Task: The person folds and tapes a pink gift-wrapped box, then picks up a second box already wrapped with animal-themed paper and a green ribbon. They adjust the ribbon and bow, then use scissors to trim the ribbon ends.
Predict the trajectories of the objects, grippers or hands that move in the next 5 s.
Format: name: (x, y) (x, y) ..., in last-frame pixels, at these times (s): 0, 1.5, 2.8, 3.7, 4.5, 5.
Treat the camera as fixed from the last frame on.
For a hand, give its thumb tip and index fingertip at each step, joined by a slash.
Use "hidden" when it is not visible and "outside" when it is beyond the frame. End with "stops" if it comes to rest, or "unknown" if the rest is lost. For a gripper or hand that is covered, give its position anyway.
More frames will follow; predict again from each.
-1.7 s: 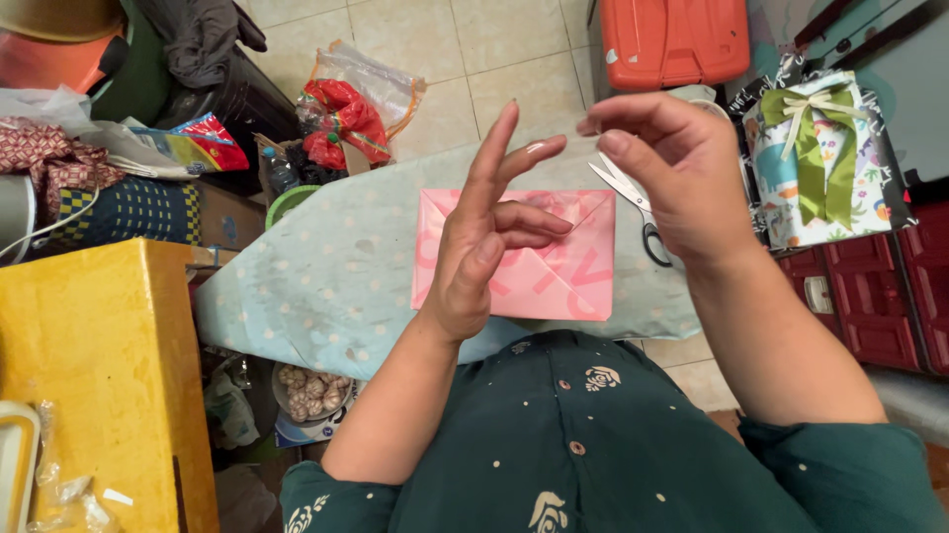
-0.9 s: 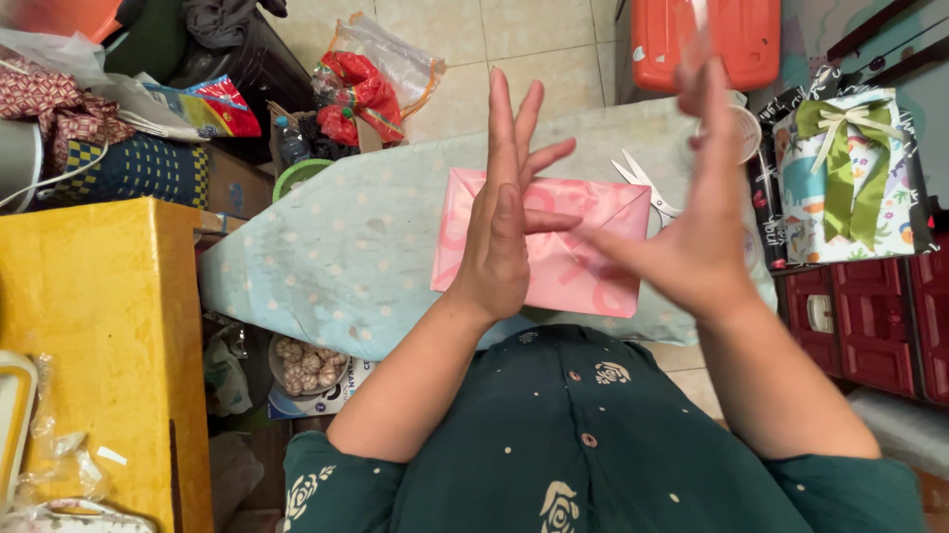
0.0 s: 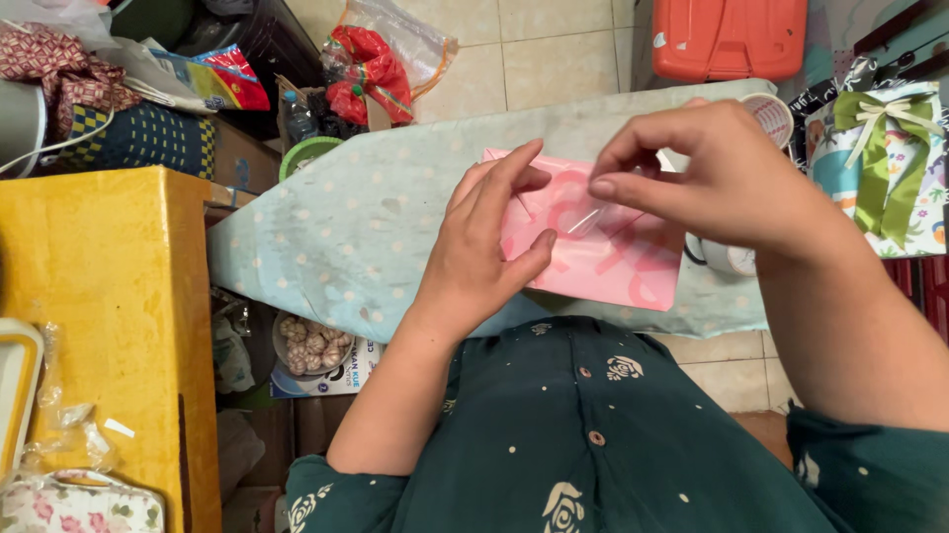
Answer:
pink LOVE-print gift box: (586, 232) (594, 239) (595, 225) (642, 227) (587, 273) (589, 276)
left hand: (551, 236)/(539, 141) (558, 245)/(563, 202) (579, 319)/(600, 205) (545, 294)/(489, 128) (502, 227)/(494, 203) (505, 215)/(507, 212)
right hand: (606, 192)/(606, 180) (576, 214)/(612, 119) (707, 185)/(698, 157) (653, 283)/(676, 157) (518, 234)/(524, 204) (630, 214)/(634, 207)

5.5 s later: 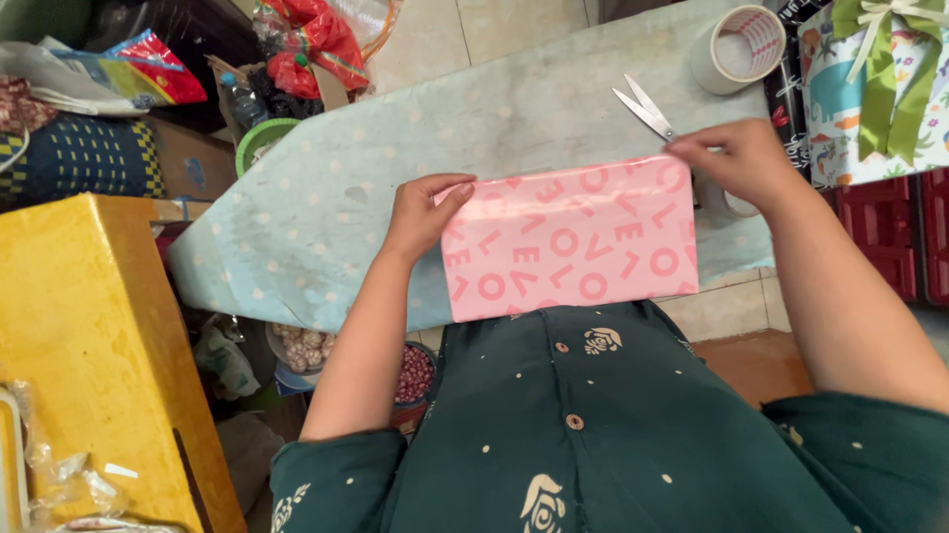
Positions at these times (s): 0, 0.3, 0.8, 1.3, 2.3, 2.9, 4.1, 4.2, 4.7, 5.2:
pink LOVE-print gift box: (569, 238) (556, 227) (563, 186) (548, 152) (556, 165) (547, 166) (556, 146) (548, 149) (556, 144) (554, 134)
left hand: (462, 191)/(459, 173) (412, 272)/(405, 227) (441, 200)/(427, 180) (462, 148)/(453, 132) (456, 130)/(455, 132) (515, 122)/(508, 122) (426, 143)/(429, 140) (422, 140)/(422, 132) (499, 188)/(461, 128) (504, 186)/(463, 128)
right hand: (682, 150)/(677, 141) (679, 279)/(694, 208) (690, 139)/(698, 105) (553, 120)/(550, 58) (585, 86)/(585, 77) (546, 109)/(551, 84) (528, 97)/(536, 89) (605, 57)/(617, 56) (470, 215)/(483, 123) (526, 189)/(549, 101)

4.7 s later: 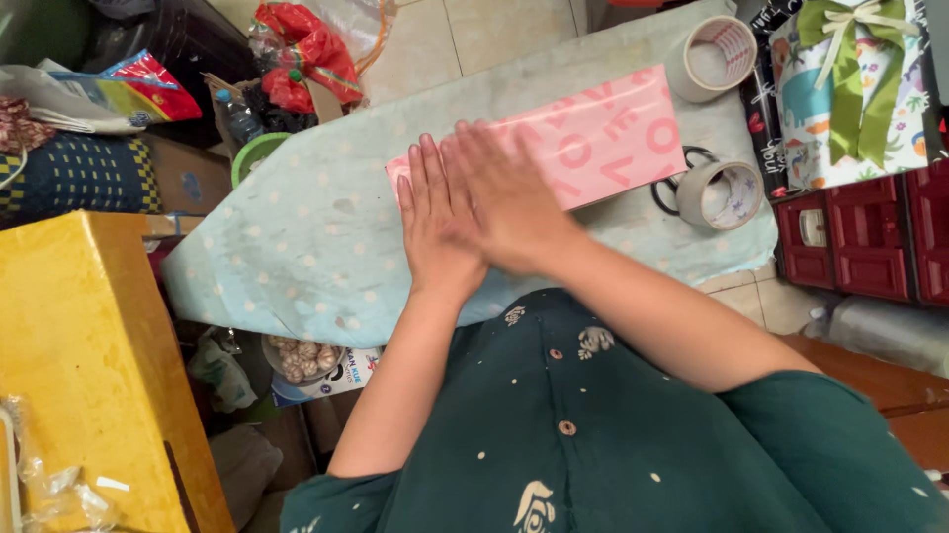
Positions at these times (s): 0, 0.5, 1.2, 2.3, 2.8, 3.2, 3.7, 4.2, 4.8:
pink LOVE-print gift box: (541, 155) (539, 146) (536, 202) (529, 218) (521, 183) (506, 162) (517, 167) (546, 114) (550, 149)
left hand: (486, 197)/(449, 139) (491, 195)/(451, 139) (435, 182)/(419, 145) (452, 169)/(452, 168) (430, 152)/(393, 122) (478, 191)/(447, 141) (443, 200)/(381, 160) (404, 179)/(427, 175) (485, 184)/(459, 132)
right hand: (457, 223)/(470, 134) (512, 197)/(533, 114) (652, 162)/(611, 107) (585, 140)/(590, 129) (611, 143)/(632, 112) (459, 212)/(465, 137) (594, 145)/(644, 83) (732, 132)/(660, 102) (554, 297)/(541, 178)

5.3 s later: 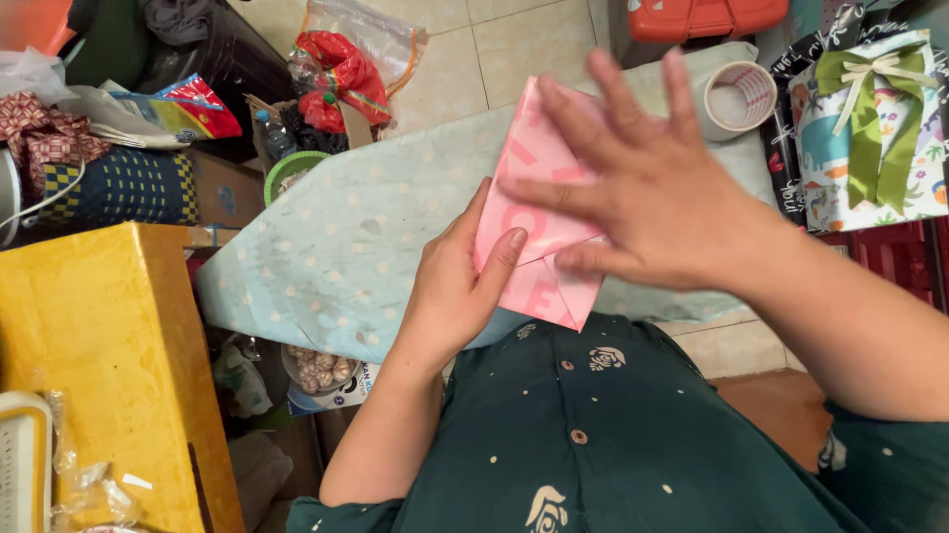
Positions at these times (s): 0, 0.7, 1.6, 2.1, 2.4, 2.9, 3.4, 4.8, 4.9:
pink LOVE-print gift box: (556, 207) (562, 210) (525, 181) (588, 200) (609, 213) (610, 209) (607, 202) (607, 223) (589, 222)
left hand: (519, 232)/(490, 177) (519, 232)/(498, 177) (511, 240)/(434, 136) (504, 279)/(456, 206) (508, 295)/(452, 188) (509, 276)/(468, 173) (457, 230)/(462, 201) (576, 300)/(500, 233) (576, 294)/(506, 231)
right hand: (553, 271)/(518, 176) (597, 194)/(586, 88) (566, 159)/(560, 122) (485, 153)/(497, 144) (483, 188)/(482, 150) (593, 221)/(630, 141) (703, 236)/(754, 152) (618, 248)/(681, 142) (665, 226)/(754, 136)

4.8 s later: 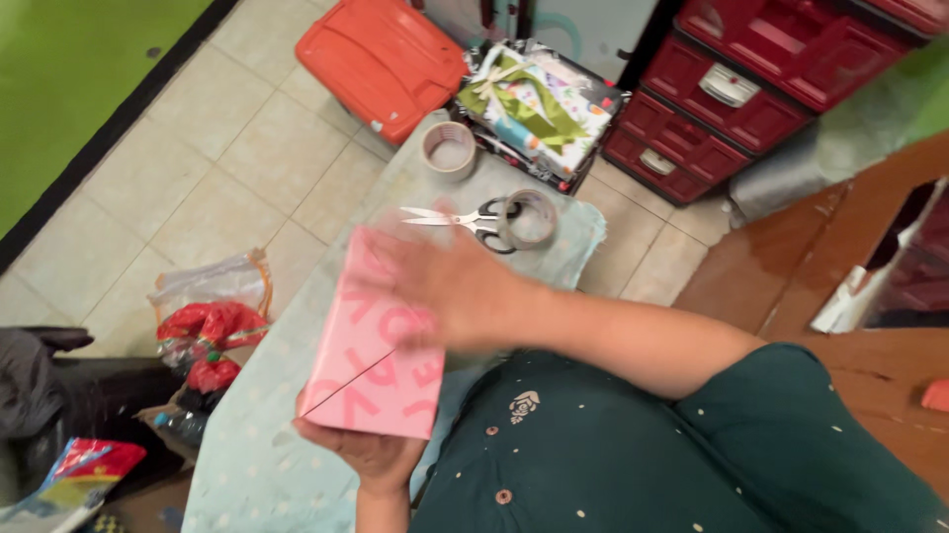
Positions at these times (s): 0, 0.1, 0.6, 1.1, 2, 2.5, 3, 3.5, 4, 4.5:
pink LOVE-print gift box: (378, 338) (376, 341) (346, 343) (348, 346) (276, 452) (267, 461) (240, 508) (242, 530) outside outside
animal-print gift box with green ribbon: (531, 107) (531, 107) (531, 107) (531, 107) (531, 107) (531, 107) (531, 98) (523, 113) (455, 186) (321, 349)
left hand: (433, 390)/(294, 423) (425, 388)/(298, 417) (456, 378)/(432, 343) (308, 400)/(242, 400) (310, 424)/(230, 423) (305, 434)/(225, 439) (320, 432)/(247, 434) (312, 451)/(237, 453) (300, 442)/(208, 464) (371, 374)/(293, 350)
right hand: (396, 350)/(362, 259) (419, 304)/(419, 205) (427, 287)/(422, 241) (436, 312)/(424, 256) (382, 436)/(339, 394) (458, 365)/(436, 339) (538, 147)/(548, 93) (542, 178)/(559, 63) (504, 237)/(500, 101) (404, 405)/(355, 277)

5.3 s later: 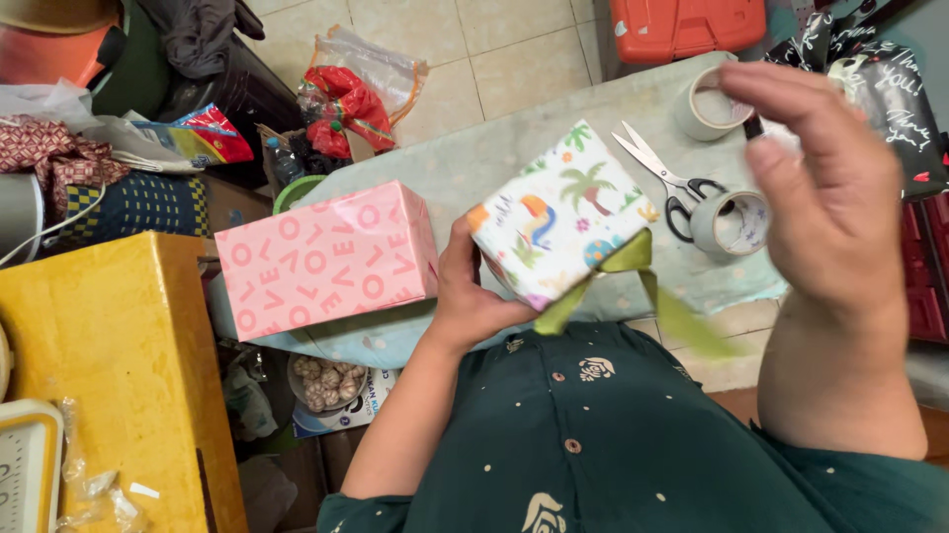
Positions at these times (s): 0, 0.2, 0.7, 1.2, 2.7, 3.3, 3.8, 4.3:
animal-print gift box with green ribbon: (564, 219) (580, 231) (568, 257) (588, 291) (502, 264) (509, 269) (504, 266) (495, 267)
left hand: (554, 296)/(501, 202) (568, 292)/(510, 218) (564, 301)/(535, 254) (562, 343)/(561, 278) (533, 331)/(530, 234) (535, 334)/(544, 241) (529, 324)/(530, 230) (524, 329)/(513, 229)
right hand: (712, 180)/(709, 101) (598, 280)/(623, 148) (606, 282)/(607, 187) (657, 307)/(636, 281) (571, 304)/(560, 224) (596, 246)/(577, 228) (580, 256)/(573, 184) (592, 316)/(561, 174)

